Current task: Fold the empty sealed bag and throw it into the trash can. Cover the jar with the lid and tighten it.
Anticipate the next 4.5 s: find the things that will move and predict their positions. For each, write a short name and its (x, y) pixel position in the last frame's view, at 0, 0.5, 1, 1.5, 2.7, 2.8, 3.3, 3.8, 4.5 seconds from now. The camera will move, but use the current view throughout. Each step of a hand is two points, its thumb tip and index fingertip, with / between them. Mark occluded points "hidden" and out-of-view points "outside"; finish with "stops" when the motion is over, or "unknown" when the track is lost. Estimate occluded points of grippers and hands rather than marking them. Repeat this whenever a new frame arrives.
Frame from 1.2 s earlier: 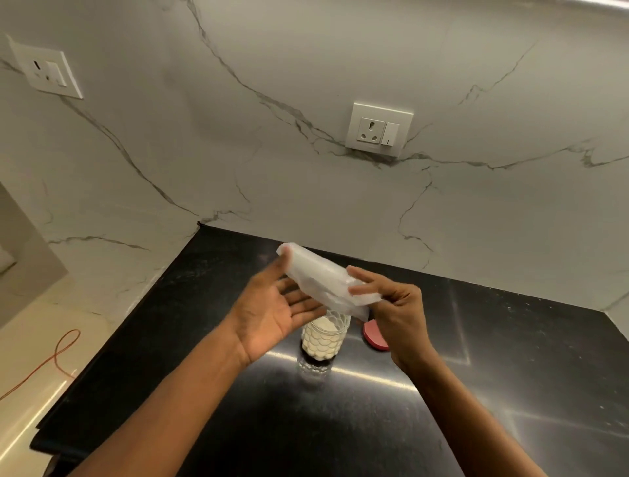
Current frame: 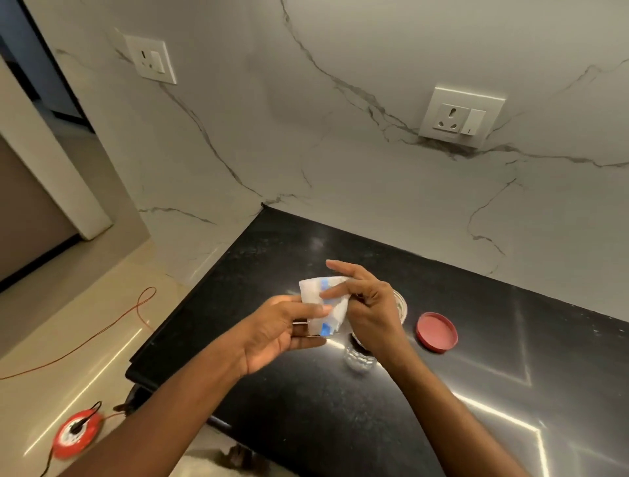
white plastic bag with blue stripe: (323, 304) (199, 289) (80, 329) (169, 395) hidden hidden hidden hidden hidden
round red lid: (436, 332) (436, 332) (436, 332) (436, 332) (436, 332) (436, 332) (436, 332) (430, 328) (392, 302)
left hand: (331, 308)/(329, 302) (187, 291)/(183, 280) (48, 339)/(49, 333) (116, 398)/(118, 397) (89, 324)/(92, 321) (119, 321)/(124, 318) (342, 363)/(334, 333) (404, 349)/(365, 294) (402, 334)/(377, 290)
right hand: (334, 296)/(320, 295) (197, 296)/(198, 287) (78, 336)/(80, 336) (170, 395)/(183, 396) (101, 320)/(103, 317) (137, 321)/(140, 318) (397, 362)/(395, 359) (423, 349)/(410, 322) (381, 323)/(395, 309)

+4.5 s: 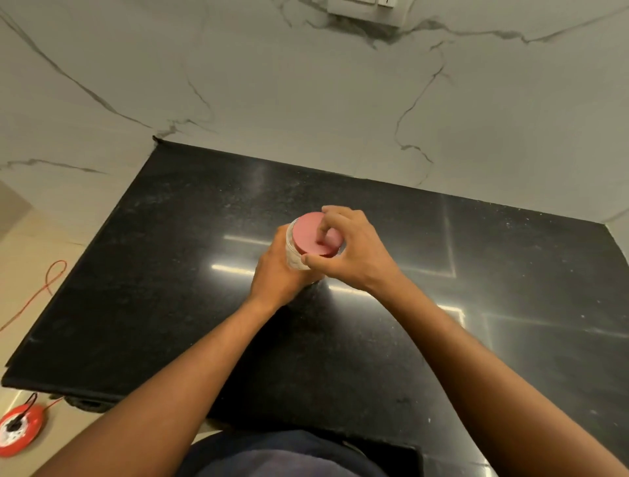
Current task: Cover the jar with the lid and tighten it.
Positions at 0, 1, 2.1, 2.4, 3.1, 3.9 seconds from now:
clear textured jar with white contents: (303, 256) (306, 262) (309, 262) (306, 262) (306, 261) (316, 234)
round red lid: (316, 234) (308, 239) (307, 239) (308, 241) (308, 240) (321, 211)
left hand: (332, 266)/(301, 223) (329, 272)/(300, 222) (329, 270)/(301, 222) (331, 273)/(302, 226) (331, 272)/(298, 222) (321, 252)/(306, 208)
right hand: (307, 260)/(320, 241) (293, 255)/(295, 220) (277, 240)/(320, 227) (319, 266)/(279, 226) (311, 260)/(284, 220) (305, 243)/(330, 209)

